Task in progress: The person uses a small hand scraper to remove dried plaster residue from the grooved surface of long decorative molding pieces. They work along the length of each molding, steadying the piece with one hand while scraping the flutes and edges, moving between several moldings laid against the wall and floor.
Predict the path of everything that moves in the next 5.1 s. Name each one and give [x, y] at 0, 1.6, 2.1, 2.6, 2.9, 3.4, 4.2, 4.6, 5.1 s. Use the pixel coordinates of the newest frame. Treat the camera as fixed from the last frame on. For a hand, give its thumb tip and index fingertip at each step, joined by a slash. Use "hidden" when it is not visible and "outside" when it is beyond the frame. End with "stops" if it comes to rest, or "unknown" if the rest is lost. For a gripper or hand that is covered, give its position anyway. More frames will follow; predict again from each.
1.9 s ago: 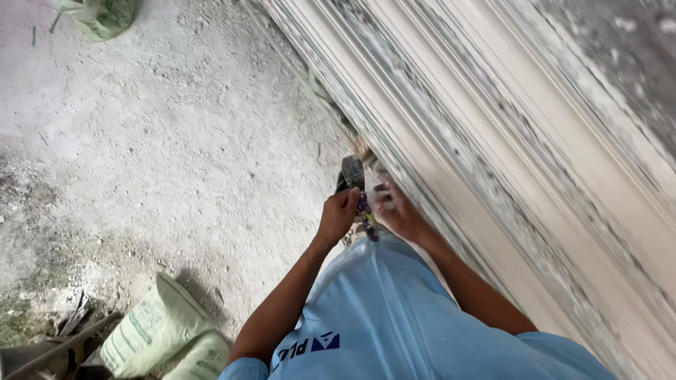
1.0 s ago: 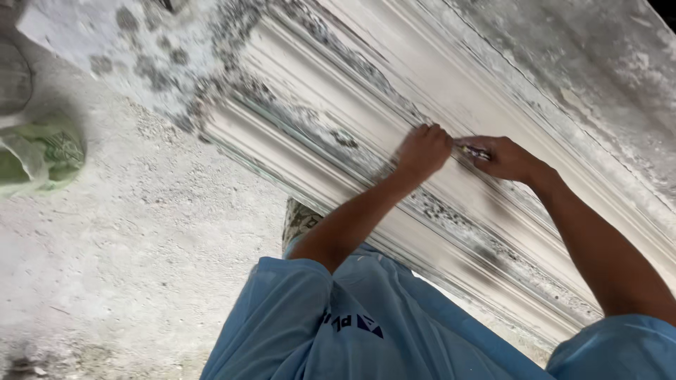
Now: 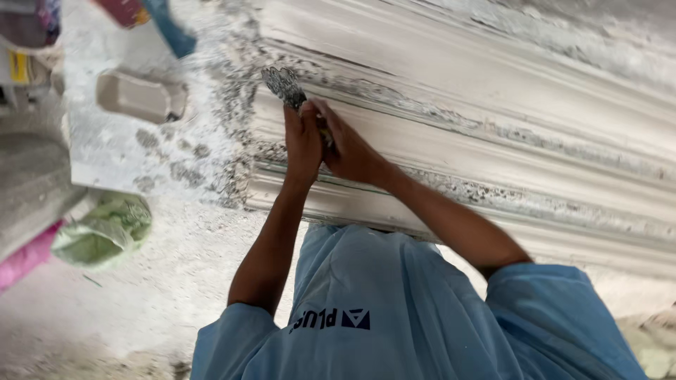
small metal hand scraper: [299, 103] hidden outside outside outside outside [673, 264] [572, 282] [518, 259]
right hand: [321, 146]/[319, 100] [541, 223]/[562, 206] [654, 239]/[672, 231] outside outside outside outside [659, 259]/[660, 252] [581, 205]/[570, 194]

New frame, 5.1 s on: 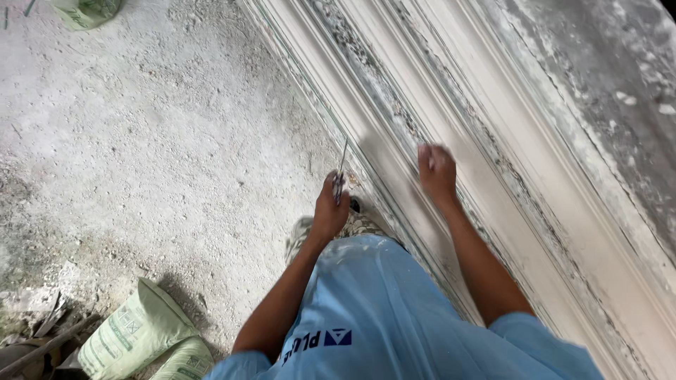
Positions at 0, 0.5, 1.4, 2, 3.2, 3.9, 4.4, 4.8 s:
small metal hand scraper: [341, 172] [370, 81] outside outside outside outside outside outside
left hand: [346, 192]/[333, 170] [383, 100]/[361, 79] outside outside outside outside outside outside
right hand: [420, 148]/[420, 147] [402, 119]/[423, 96] [371, 60]/[395, 44] [374, 67]/[397, 49] outside outside outside outside

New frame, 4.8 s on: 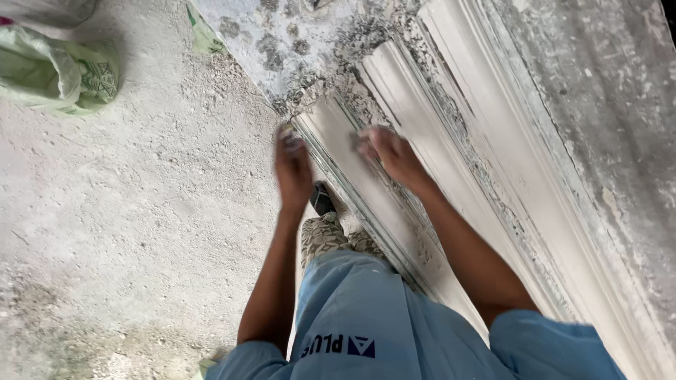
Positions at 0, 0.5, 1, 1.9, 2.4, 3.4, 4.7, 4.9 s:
small metal hand scraper: [292, 142] [284, 151] [376, 119] [374, 109] [386, 124] [396, 126] [431, 191] [470, 253]
left hand: [297, 145]/[286, 123] [293, 153]/[286, 162] [354, 127]/[367, 115] [349, 110]/[363, 115] [362, 117]/[376, 124] [385, 125]/[391, 131] [412, 187]/[423, 191] [458, 249]/[459, 251]
right hand: [376, 135]/[363, 138] [441, 219]/[428, 213] [442, 246]/[462, 242] [428, 243]/[457, 253] [429, 244]/[456, 253] [428, 243]/[455, 251] [432, 247]/[445, 250] [430, 246]/[443, 251]

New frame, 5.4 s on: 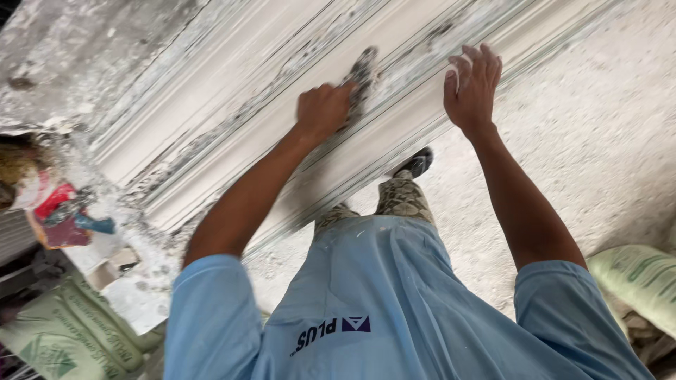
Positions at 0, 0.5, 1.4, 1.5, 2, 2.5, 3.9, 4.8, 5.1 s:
small metal hand scraper: [354, 79] [382, 55] outside outside outside outside outside outside outside
left hand: [347, 97]/[358, 86] [376, 79]/[382, 61] outside outside outside outside outside outside outside
right hand: [449, 70]/[451, 56] outside outside outside outside outside outside outside outside

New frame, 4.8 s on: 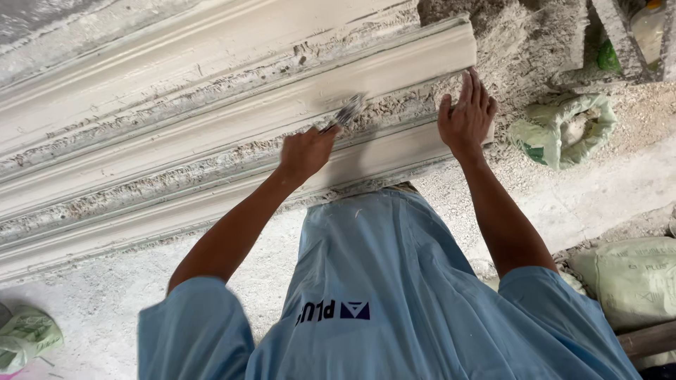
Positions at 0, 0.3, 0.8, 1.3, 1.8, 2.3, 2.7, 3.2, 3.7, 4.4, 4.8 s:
small metal hand scraper: [339, 118] [351, 114] [418, 95] [430, 89] [354, 132] [210, 244] [125, 308] [18, 300] outside outside outside
left hand: [339, 136]/[348, 123] [354, 131]/[361, 120] [394, 118]/[404, 108] [432, 109]/[443, 100] [348, 155]/[346, 129] [223, 252]/[210, 248] [123, 313]/[140, 307] [8, 308]/[31, 301] outside outside outside
right hand: [447, 94]/[467, 72] [453, 96]/[473, 72] [455, 97]/[472, 72] [472, 96]/[491, 67] [479, 85]/[482, 65] [230, 207]/[245, 209] [132, 291]/[131, 283] [40, 298]/[25, 288] outside outside outside

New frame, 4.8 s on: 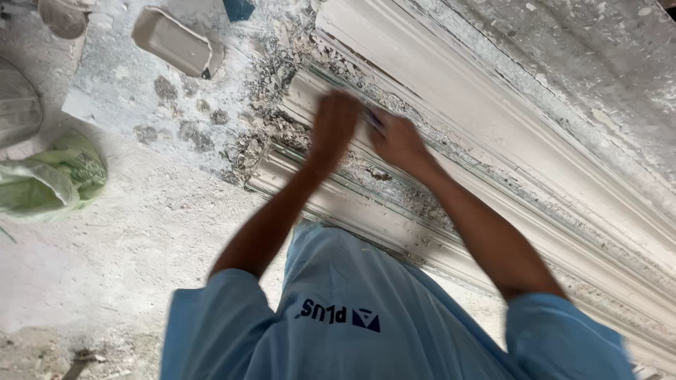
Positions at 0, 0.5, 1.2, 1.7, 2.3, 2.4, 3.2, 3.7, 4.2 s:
small metal hand scraper: [364, 110] [380, 110] [334, 95] [412, 131] [458, 162] [431, 145] [408, 148] [420, 156] [412, 141]
left hand: [348, 104]/[352, 97] [323, 97]/[308, 74] [322, 101]/[327, 88] [403, 135]/[402, 123] [448, 165]/[451, 157] [417, 142]/[428, 141] [384, 142]/[405, 145] [402, 150]/[421, 154] [397, 149]/[410, 139]
right hand: [374, 130]/[369, 109] [377, 116]/[372, 114] [452, 198]/[463, 186] [472, 234]/[490, 224] [475, 239]/[490, 229] [473, 239]/[489, 229] stops

